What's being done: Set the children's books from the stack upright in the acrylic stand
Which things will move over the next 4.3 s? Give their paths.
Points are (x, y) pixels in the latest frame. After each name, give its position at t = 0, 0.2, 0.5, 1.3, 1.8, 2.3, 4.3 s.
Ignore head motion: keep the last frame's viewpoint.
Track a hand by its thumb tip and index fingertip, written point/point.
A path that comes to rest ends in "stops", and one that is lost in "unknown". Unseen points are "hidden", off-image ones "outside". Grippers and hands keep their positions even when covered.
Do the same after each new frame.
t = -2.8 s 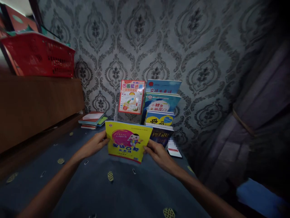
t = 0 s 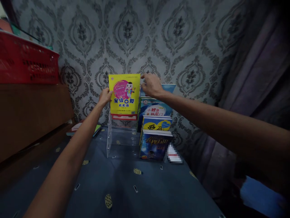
left hand: (113, 92)/(112, 93) (113, 95)/(112, 95) (116, 98)/(113, 96) (115, 102)/(116, 98) (117, 104)/(115, 95) (117, 100)/(113, 94) (106, 151)/(111, 149)
right hand: (143, 84)/(140, 79) (145, 85)/(141, 81) (146, 88)/(143, 86) (146, 89)/(143, 84) (145, 90)/(141, 83) (146, 89)/(142, 83) (112, 199)/(105, 203)

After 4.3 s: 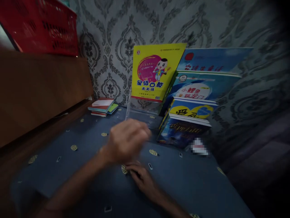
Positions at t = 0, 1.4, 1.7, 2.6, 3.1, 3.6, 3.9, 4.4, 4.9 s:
red-brown and white picture puzzle book: (103, 103) (105, 103) (102, 109) (105, 139) (107, 140) (132, 171) (164, 188) (175, 190) (177, 195)
left hand: (127, 129)/(132, 127) (105, 110)/(103, 110) (105, 115)/(105, 115) (102, 129)/(101, 127) (102, 133)/(100, 130) (119, 156)/(115, 149) (142, 176)/(136, 168) (160, 177)/(158, 167) (160, 184)/(162, 171)
right hand: (129, 170)/(123, 171) (131, 171)/(124, 172) (131, 171)/(124, 172) (130, 172)/(122, 174) (132, 171)/(124, 170) (147, 184)/(140, 181) (167, 188)/(160, 181) (172, 188)/(164, 175) (185, 189)/(178, 174)

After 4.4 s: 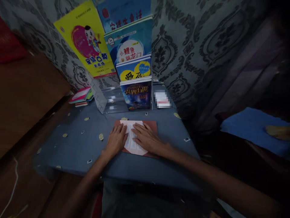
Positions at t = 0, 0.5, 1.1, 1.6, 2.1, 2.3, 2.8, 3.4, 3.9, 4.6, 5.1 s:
left hand: (126, 133)/(126, 127) (127, 137)/(131, 129) (133, 129)/(144, 124) (127, 123)/(131, 122) (125, 121)/(129, 120) (126, 121)/(129, 119) (126, 121)/(129, 119) (127, 122)/(132, 120) (149, 137)/(156, 131) (151, 162)/(163, 164) (137, 131)/(143, 127)
right hand: (133, 137)/(130, 131) (144, 135)/(141, 128) (149, 151)/(149, 140) (138, 134)/(135, 129) (127, 125)/(126, 120) (127, 125)/(125, 121) (138, 125)/(138, 118) (151, 121)/(145, 116) (153, 121)/(146, 114) (151, 122)/(146, 114) (151, 122)/(145, 115)

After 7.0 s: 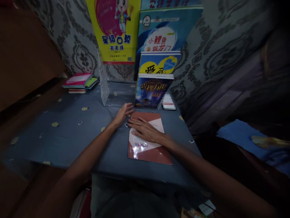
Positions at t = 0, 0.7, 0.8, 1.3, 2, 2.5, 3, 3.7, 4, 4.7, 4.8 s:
left hand: (126, 102)/(132, 104) (135, 113)/(137, 111) (137, 117)/(138, 113) (136, 119)/(137, 112) (140, 121)/(144, 116) (155, 121)/(159, 115) (157, 121)/(159, 117) (160, 164)/(170, 161) (156, 164)/(170, 165) (144, 170)/(158, 165) (134, 169)/(147, 162)
right hand: (131, 133)/(126, 125) (155, 123)/(153, 115) (158, 124)/(155, 116) (154, 137)/(157, 123) (155, 134)/(158, 122) (159, 121)/(159, 114) (159, 121)/(159, 114) (160, 124)/(160, 116) (173, 168)/(164, 154) (177, 180)/(169, 166) (176, 180)/(172, 167)

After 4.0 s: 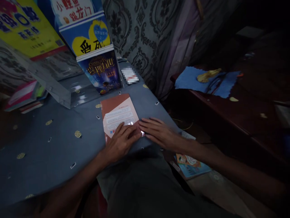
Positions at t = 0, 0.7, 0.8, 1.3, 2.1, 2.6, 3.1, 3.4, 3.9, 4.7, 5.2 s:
red-brown and white picture puzzle book: (121, 119) (121, 119) (121, 119) (121, 119) (121, 119) (121, 119) (121, 119) (118, 115) (117, 101) (117, 120) (118, 120)
left hand: (131, 139)/(142, 134) (125, 149)/(133, 139) (116, 153)/(124, 141) (108, 161)/(113, 151) (109, 157)/(112, 150) (110, 124)/(107, 115) (108, 116)/(107, 110) (108, 112)/(105, 103) (97, 111)/(103, 103) (104, 123)/(110, 113) (100, 116)/(104, 109)
right hand: (146, 134)/(136, 127) (151, 141)/(139, 135) (150, 142)/(139, 135) (112, 163)/(99, 148) (101, 110)/(97, 107) (122, 109)/(121, 99) (123, 108)/(122, 100) (122, 105)/(124, 92) (124, 101)/(120, 100) (124, 113)/(118, 111) (122, 112)/(112, 110)

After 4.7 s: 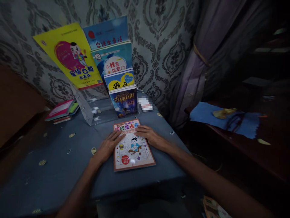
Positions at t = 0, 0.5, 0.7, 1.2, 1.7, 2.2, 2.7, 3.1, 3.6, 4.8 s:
red-brown and white picture puzzle book: (131, 144) (132, 144) (132, 144) (132, 144) (131, 145) (130, 143) (129, 145) (130, 150) (132, 156) (132, 171)
left hand: (118, 144)/(125, 136) (116, 136)/(120, 131) (116, 136)/(120, 131) (116, 136)/(120, 130) (115, 137)/(118, 130) (115, 134)/(118, 129) (121, 140)/(123, 136) (138, 172)/(135, 154) (137, 170)/(135, 155) (136, 170)/(134, 156)
right hand: (138, 137)/(132, 134) (137, 136)/(127, 133) (126, 134)/(115, 127) (119, 131)/(110, 127) (133, 125)/(127, 122) (136, 127)/(129, 124) (138, 153)/(132, 153) (144, 164)/(139, 164) (151, 177)/(141, 167) (147, 175)/(141, 166)

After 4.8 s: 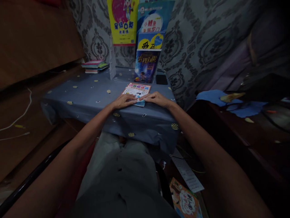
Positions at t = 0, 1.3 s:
left hand: (137, 102)/(138, 100) (142, 107)/(138, 99)
right hand: (143, 101)/(140, 102) (147, 109)/(141, 106)

